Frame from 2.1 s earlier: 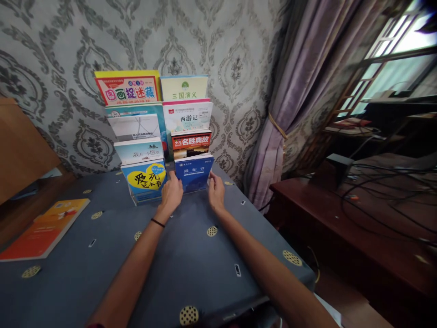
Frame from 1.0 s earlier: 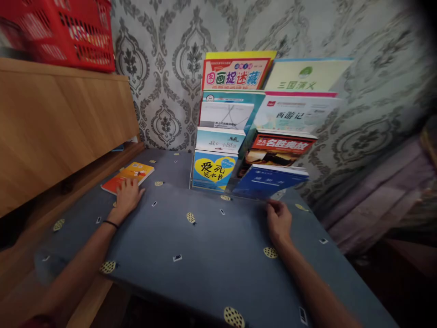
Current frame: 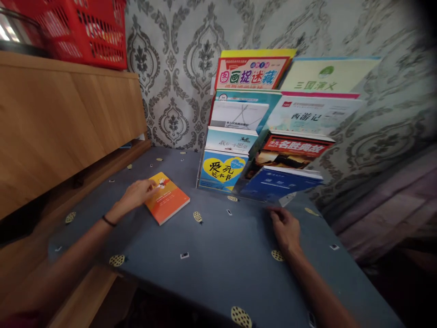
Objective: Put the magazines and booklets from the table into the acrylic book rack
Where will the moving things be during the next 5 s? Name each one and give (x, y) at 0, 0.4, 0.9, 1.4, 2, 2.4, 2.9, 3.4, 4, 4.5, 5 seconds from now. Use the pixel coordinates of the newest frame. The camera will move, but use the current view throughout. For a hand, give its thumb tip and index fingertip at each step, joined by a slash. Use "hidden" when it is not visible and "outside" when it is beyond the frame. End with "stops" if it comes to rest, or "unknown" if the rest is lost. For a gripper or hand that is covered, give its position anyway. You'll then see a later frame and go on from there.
orange and yellow paperback book: (163, 197) (180, 209) (224, 229) (221, 229) (222, 230) (219, 225) (225, 223) (238, 235) (239, 239) (236, 236) (232, 234)
left hand: (158, 190)/(154, 190) (164, 200)/(159, 195) (201, 221)/(201, 214) (203, 240)/(203, 215) (200, 225)/(204, 216) (200, 224)/(204, 217) (201, 225)/(207, 213) (211, 226)/(215, 216) (211, 225)/(216, 218) (218, 226)/(223, 213) (200, 218)/(206, 208)
right hand: (270, 211)/(266, 208) (264, 211)/(259, 209) (240, 216)/(230, 210) (211, 216)/(207, 207) (203, 221)/(197, 206) (206, 218)/(202, 213) (207, 218)/(204, 208) (217, 220)/(212, 209) (240, 223)/(243, 211) stops

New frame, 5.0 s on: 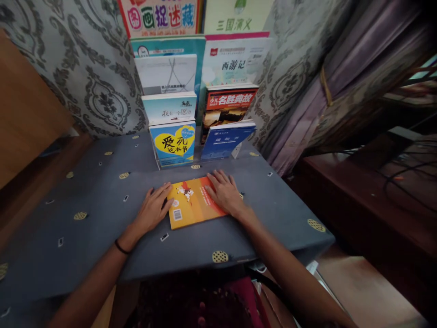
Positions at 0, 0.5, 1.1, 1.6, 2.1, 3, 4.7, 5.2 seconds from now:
orange and yellow paperback book: (197, 201) (200, 199) (199, 199) (199, 199) (195, 201) (198, 200) (207, 185) (201, 205)
left hand: (170, 198)/(174, 187) (159, 195)/(162, 176) (161, 195)/(163, 178) (171, 199)/(168, 183) (173, 202)/(170, 184) (203, 206)/(199, 186) (193, 190)/(202, 179) (176, 203)/(177, 200)
right hand: (207, 186)/(206, 175) (167, 200)/(164, 190) (173, 228)/(165, 220) (174, 236)/(165, 226) (202, 200)/(199, 185) (208, 190)/(207, 176) (215, 192)/(219, 167) (205, 177)/(207, 167)

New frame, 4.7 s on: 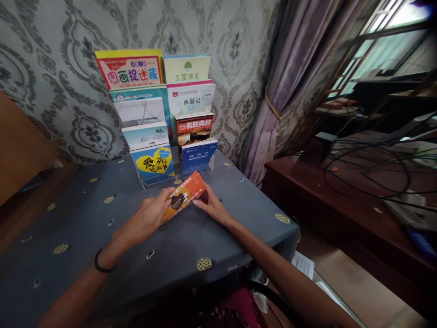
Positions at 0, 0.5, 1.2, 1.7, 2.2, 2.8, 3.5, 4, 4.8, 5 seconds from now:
orange and yellow paperback book: (183, 196) (183, 216) (183, 218) (185, 218) (183, 218) (182, 218) (181, 216) (180, 218) (181, 212) (180, 211)
left hand: (168, 201)/(177, 191) (159, 217)/(160, 215) (163, 216)/(166, 203) (166, 211)/(168, 205) (182, 196)/(188, 191) (182, 195)/(189, 192) (182, 196)/(189, 191) (182, 196)/(188, 191) (204, 238)/(210, 234) (204, 235)/(210, 233)
right hand: (192, 201)/(195, 179) (184, 190)/(187, 181) (151, 214)/(152, 200) (185, 189)/(179, 186) (199, 192)/(193, 191) (203, 224)/(194, 220) (165, 273)/(157, 249) (212, 252)/(201, 236) (213, 248)/(202, 233) (214, 248)/(203, 231)

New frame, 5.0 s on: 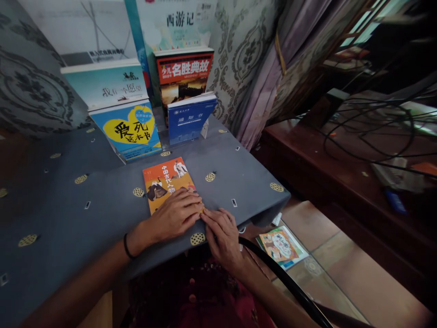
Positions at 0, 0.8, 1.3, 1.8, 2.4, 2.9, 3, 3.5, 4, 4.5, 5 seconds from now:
orange and yellow paperback book: (171, 190) (172, 193) (171, 195) (171, 196) (176, 195) (176, 196) (176, 196) (175, 196) (177, 195) (171, 186) (174, 171)
left hand: (199, 213)/(206, 209) (193, 199)/(197, 187) (191, 190)/(192, 179) (151, 188)/(151, 177) (149, 189)/(153, 176) (151, 188)/(153, 177) (152, 188)/(153, 178) (150, 188)/(151, 178) (153, 179)/(152, 176) (148, 164)/(152, 165) (141, 165)/(150, 162)
right hand: (209, 224)/(198, 210) (200, 220)/(192, 201) (200, 220)/(191, 203) (158, 199)/(151, 185) (141, 192)/(141, 173) (153, 184)/(155, 167) (156, 182)/(159, 165) (175, 174)/(177, 162) (176, 177)/(179, 164) (180, 161)/(179, 158) (190, 168)/(192, 162)

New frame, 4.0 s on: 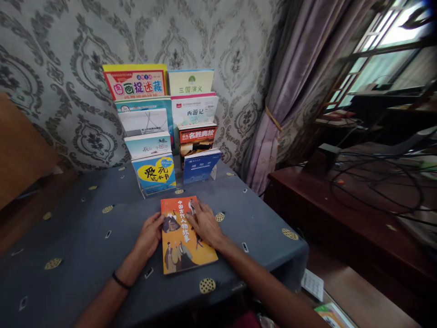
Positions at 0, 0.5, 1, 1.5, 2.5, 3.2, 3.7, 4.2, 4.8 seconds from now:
orange and yellow paperback book: (186, 232) (183, 221) (186, 207) (191, 200) (207, 156) (207, 163) (207, 162) (201, 158) (204, 160)
left hand: (167, 213)/(166, 211) (167, 199)/(169, 201) (162, 200)/(168, 198) (172, 208)/(175, 202) (186, 167)/(187, 165) (189, 173)/(189, 171) stops
right hand: (187, 214)/(190, 202) (192, 199)/(191, 196) (200, 205)/(201, 201) (205, 206)/(202, 201) (216, 160)/(213, 156) (215, 169)/(215, 162) (213, 168)/(215, 162) (211, 162)/(212, 158) (211, 163)/(211, 157)

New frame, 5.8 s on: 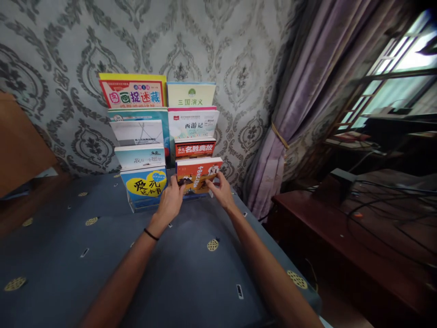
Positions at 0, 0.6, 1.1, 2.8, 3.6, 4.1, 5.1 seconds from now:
left hand: (182, 185)/(180, 179) (179, 180)/(176, 172) (178, 185)/(179, 180) (178, 185)/(180, 177) (176, 190)/(176, 177) (167, 219)/(179, 203) (155, 235)/(164, 229)
right hand: (206, 180)/(208, 174) (207, 169)/(208, 165) (206, 171)/(206, 174) (204, 177)/(206, 181) (208, 182)/(210, 173) (208, 198)/(207, 190) (193, 220)/(187, 216)

